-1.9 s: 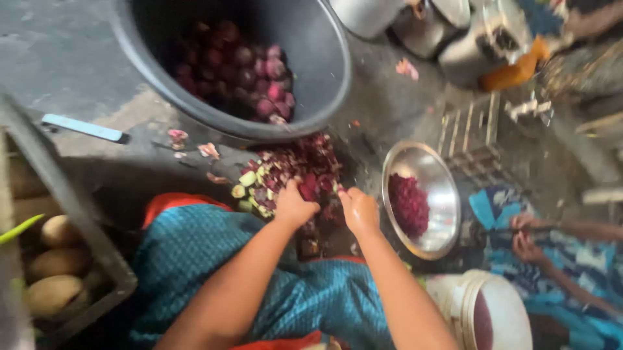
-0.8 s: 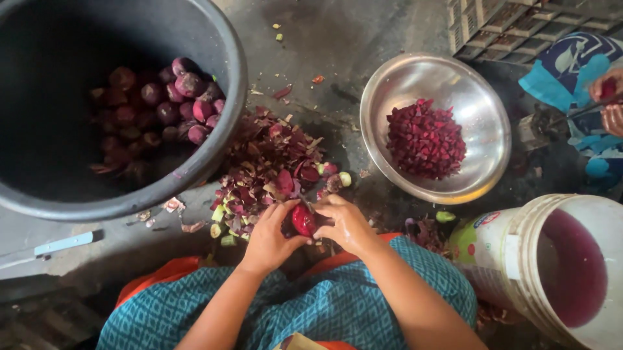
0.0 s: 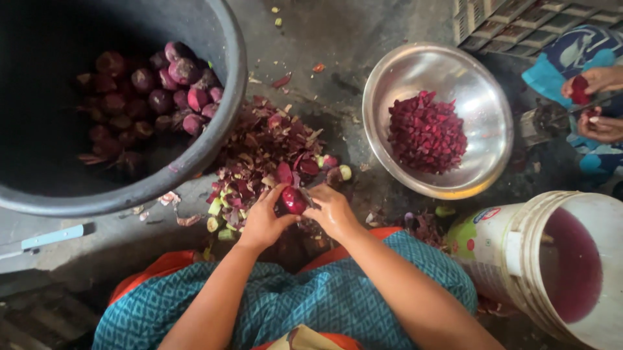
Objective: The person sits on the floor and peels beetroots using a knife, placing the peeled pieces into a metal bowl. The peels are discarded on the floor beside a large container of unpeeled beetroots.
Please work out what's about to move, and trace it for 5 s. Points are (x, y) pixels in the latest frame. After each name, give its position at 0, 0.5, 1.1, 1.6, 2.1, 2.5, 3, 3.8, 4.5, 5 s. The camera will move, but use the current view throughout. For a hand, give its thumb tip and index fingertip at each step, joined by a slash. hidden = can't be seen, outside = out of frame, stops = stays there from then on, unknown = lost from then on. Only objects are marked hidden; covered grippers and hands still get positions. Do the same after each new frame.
peeled beetroot: (293, 200) (281, 194) (291, 216) (296, 215) (299, 216) (300, 214) (297, 204) (283, 211) (303, 220) (304, 215)
left hand: (298, 219)/(284, 184) (289, 212)/(277, 181) (296, 245)/(287, 199) (301, 242)/(296, 198) (309, 240)/(297, 195) (310, 235)/(295, 191) (303, 226)/(290, 186) (293, 225)/(281, 196) (298, 248)/(299, 198) (303, 236)/(300, 197)
right hand: (305, 214)/(304, 197) (305, 213)/(302, 191) (302, 232)/(297, 208) (308, 233)/(309, 198) (315, 229)/(310, 204) (314, 230)/(309, 200) (311, 220)/(304, 194) (296, 227)/(295, 200) (316, 245)/(315, 199) (323, 224)/(320, 193)

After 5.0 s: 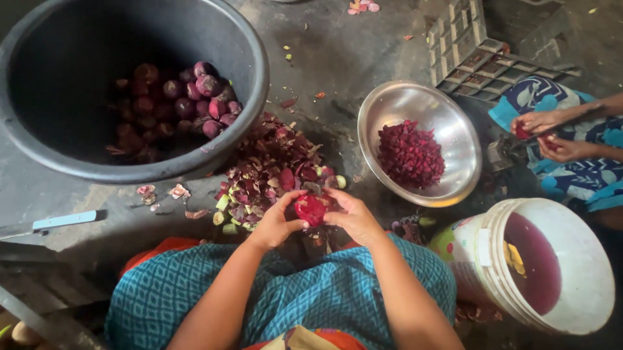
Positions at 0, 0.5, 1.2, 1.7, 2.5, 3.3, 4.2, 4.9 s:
peeled beetroot: (311, 209) (310, 205) (299, 193) (296, 185) (314, 206) (310, 203) (294, 192) (314, 201)
left hand: (309, 227)/(308, 192) (310, 222)/(304, 190) (302, 206)/(294, 179) (304, 200)/(291, 178) (310, 220)/(309, 198) (308, 212)/(304, 195) (300, 200)/(293, 187) (314, 211)/(310, 189)
right hand: (327, 218)/(325, 191) (324, 198)/(316, 187) (313, 185)/(309, 176) (358, 171)/(360, 159) (323, 217)/(319, 196) (330, 202)/(321, 185) (327, 190)/(327, 179) (319, 217)/(316, 202)

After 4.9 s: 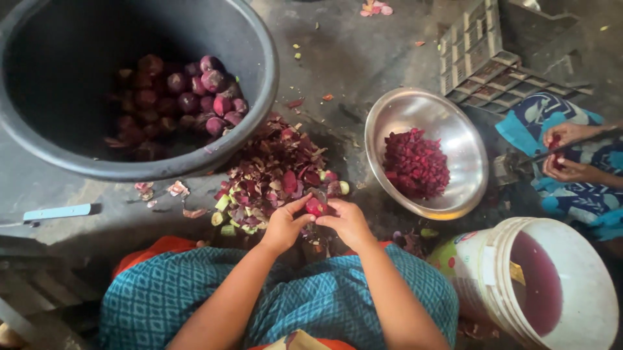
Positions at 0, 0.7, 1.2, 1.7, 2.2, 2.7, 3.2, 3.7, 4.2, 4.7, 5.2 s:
peeled beetroot: (314, 206) (312, 203) (307, 204) (298, 202) (294, 211) (314, 210) (313, 208) (313, 206) (308, 205) (308, 203) (315, 207)
left hand: (314, 216)/(311, 193) (308, 214)/(309, 191) (307, 214)/(302, 194) (299, 203)/(292, 193) (293, 208)/(294, 208) (307, 217)/(309, 206) (311, 213)/(307, 204) (314, 210)/(312, 201) (307, 208)/(303, 204) (308, 204)/(305, 198) (310, 209)/(309, 205)
right hand: (320, 223)/(317, 206) (324, 213)/(318, 206) (314, 214)/(313, 204) (308, 209)/(312, 194) (313, 213)/(317, 191) (320, 215)/(316, 203) (322, 214)/(322, 207) (327, 207)/(322, 202) (328, 202)/(325, 198) (316, 207)/(319, 195) (319, 209)/(316, 195)

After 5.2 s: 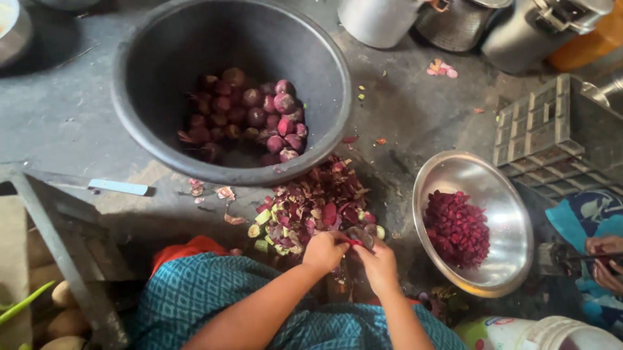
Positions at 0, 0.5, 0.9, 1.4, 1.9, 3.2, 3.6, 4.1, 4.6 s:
peeled beetroot: (351, 242) (346, 239) (352, 238) (324, 232) (331, 242) (343, 234) (340, 229) (329, 239) (345, 239)
left hand: (347, 243)/(345, 238) (344, 239)/(341, 234) (345, 238)/(343, 234) (336, 236)/(334, 234) (334, 240)/(341, 236) (343, 241)/(341, 225) (341, 233)/(339, 221) (335, 232)/(337, 223) (343, 244)/(341, 234)
right hand: (355, 246)/(356, 231) (350, 244)/(356, 233) (349, 247)/(354, 232) (347, 242)/(354, 233) (425, 243)/(434, 238) (353, 241)/(349, 234) (353, 232)/(349, 227) (369, 238)/(365, 228) (353, 243)/(353, 233)

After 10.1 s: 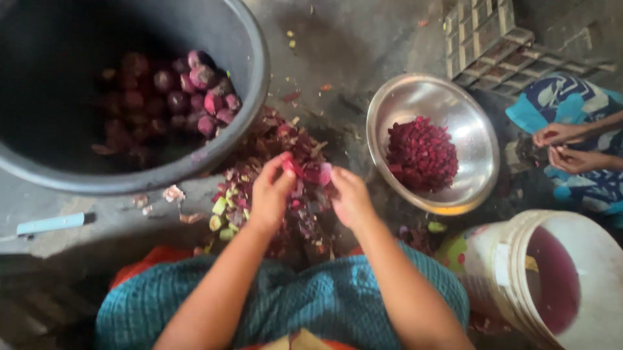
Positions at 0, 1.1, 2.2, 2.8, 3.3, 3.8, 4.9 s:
peeled beetroot: (289, 167) (304, 204) (302, 202) (288, 197) (294, 202) stops
left hand: (289, 176)/(290, 161) (305, 209)/(303, 204) (302, 207)/(299, 201) (298, 200)/(291, 192) (300, 206)/(296, 199) stops
right hand: (334, 179)/(325, 174) (317, 206)/(314, 199) (314, 204)/(313, 195) (308, 204)/(312, 195) (311, 207)/(312, 195) (308, 213)/(308, 196) (313, 206)/(312, 196)

